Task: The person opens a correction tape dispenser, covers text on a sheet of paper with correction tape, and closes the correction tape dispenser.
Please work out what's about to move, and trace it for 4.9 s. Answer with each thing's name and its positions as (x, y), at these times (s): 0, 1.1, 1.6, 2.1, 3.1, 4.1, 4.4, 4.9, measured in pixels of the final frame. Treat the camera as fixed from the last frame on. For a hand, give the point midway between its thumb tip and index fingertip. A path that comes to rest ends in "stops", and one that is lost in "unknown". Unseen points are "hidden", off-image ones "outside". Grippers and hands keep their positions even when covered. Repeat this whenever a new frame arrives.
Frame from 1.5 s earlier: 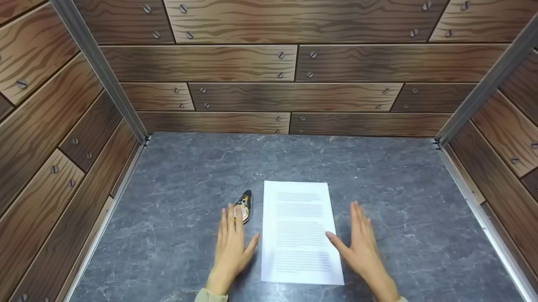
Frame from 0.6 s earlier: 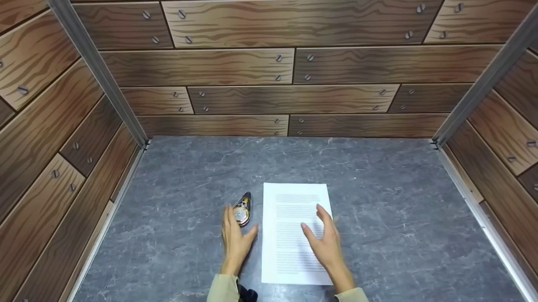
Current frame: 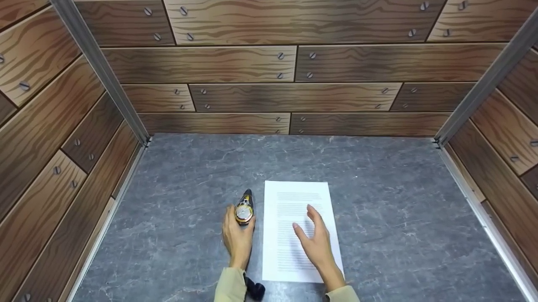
black and yellow correction tape dispenser: (245, 209) (285, 221) (292, 231) (294, 244) (295, 249) (307, 240) (312, 240) (315, 241)
small black dispenser cap: (248, 193) (290, 198) (289, 206) (287, 218) (283, 220) (246, 207) stops
left hand: (252, 213) (292, 227) (290, 222) (297, 218) (294, 223) (253, 207) stops
right hand: (308, 216) (295, 218) (299, 225) (300, 236) (297, 239) (309, 234) (313, 233) (317, 233)

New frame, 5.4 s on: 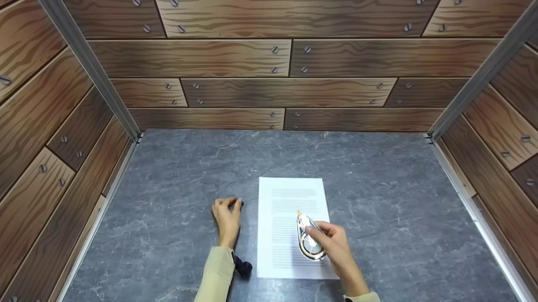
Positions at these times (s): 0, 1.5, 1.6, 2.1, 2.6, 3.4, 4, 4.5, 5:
black and yellow correction tape dispenser: (310, 238) (300, 220) (300, 218) (296, 210) (303, 196) (310, 194) (306, 200) stops
printed white sheet of paper: (293, 226) (293, 226) (293, 226) (293, 226) (293, 226) (298, 245) stops
left hand: (249, 202) (299, 218) (299, 217) (295, 212) (290, 212) (293, 250) stops
right hand: (312, 230) (304, 219) (305, 216) (303, 208) (309, 196) (314, 196) (308, 201) stops

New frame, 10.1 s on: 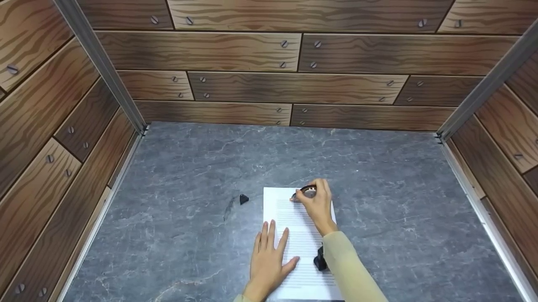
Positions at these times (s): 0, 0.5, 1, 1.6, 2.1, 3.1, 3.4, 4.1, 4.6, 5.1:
black and yellow correction tape dispenser: (306, 192) (310, 191) (316, 191) (322, 192) (327, 192) (331, 190) (333, 181) (314, 186) (308, 196) (306, 197)
right hand: (309, 192) (314, 192) (320, 193) (326, 192) (331, 193) (335, 193) (336, 184) (318, 187) (312, 194) (310, 196)

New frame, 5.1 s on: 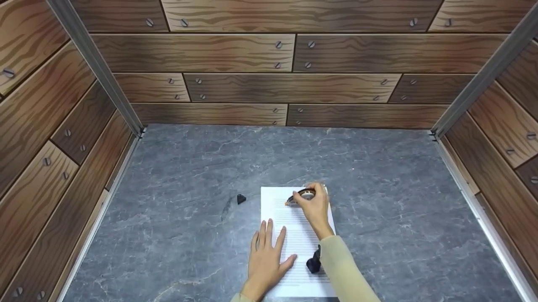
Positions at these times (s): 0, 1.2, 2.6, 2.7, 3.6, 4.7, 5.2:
black and yellow correction tape dispenser: (303, 195) (300, 196) (300, 196) (301, 195) (307, 195) (321, 194) (324, 193)
right hand: (306, 194) (305, 194) (305, 195) (305, 194) (311, 195) (325, 194) (328, 194)

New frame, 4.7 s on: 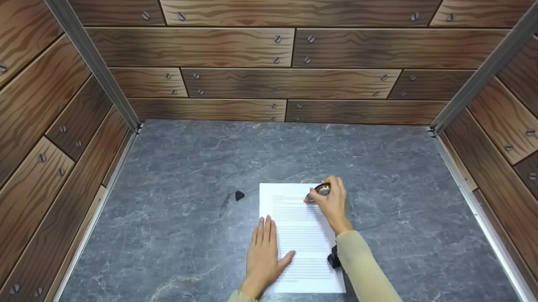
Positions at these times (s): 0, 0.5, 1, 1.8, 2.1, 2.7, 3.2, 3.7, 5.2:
black and yellow correction tape dispenser: (319, 190) (323, 190) (323, 190) (325, 190) (325, 191) (325, 191) (323, 192) (320, 193) (303, 199)
right hand: (323, 191) (327, 191) (327, 191) (327, 189) (328, 190) (330, 187) (329, 189) (325, 188) (308, 195)

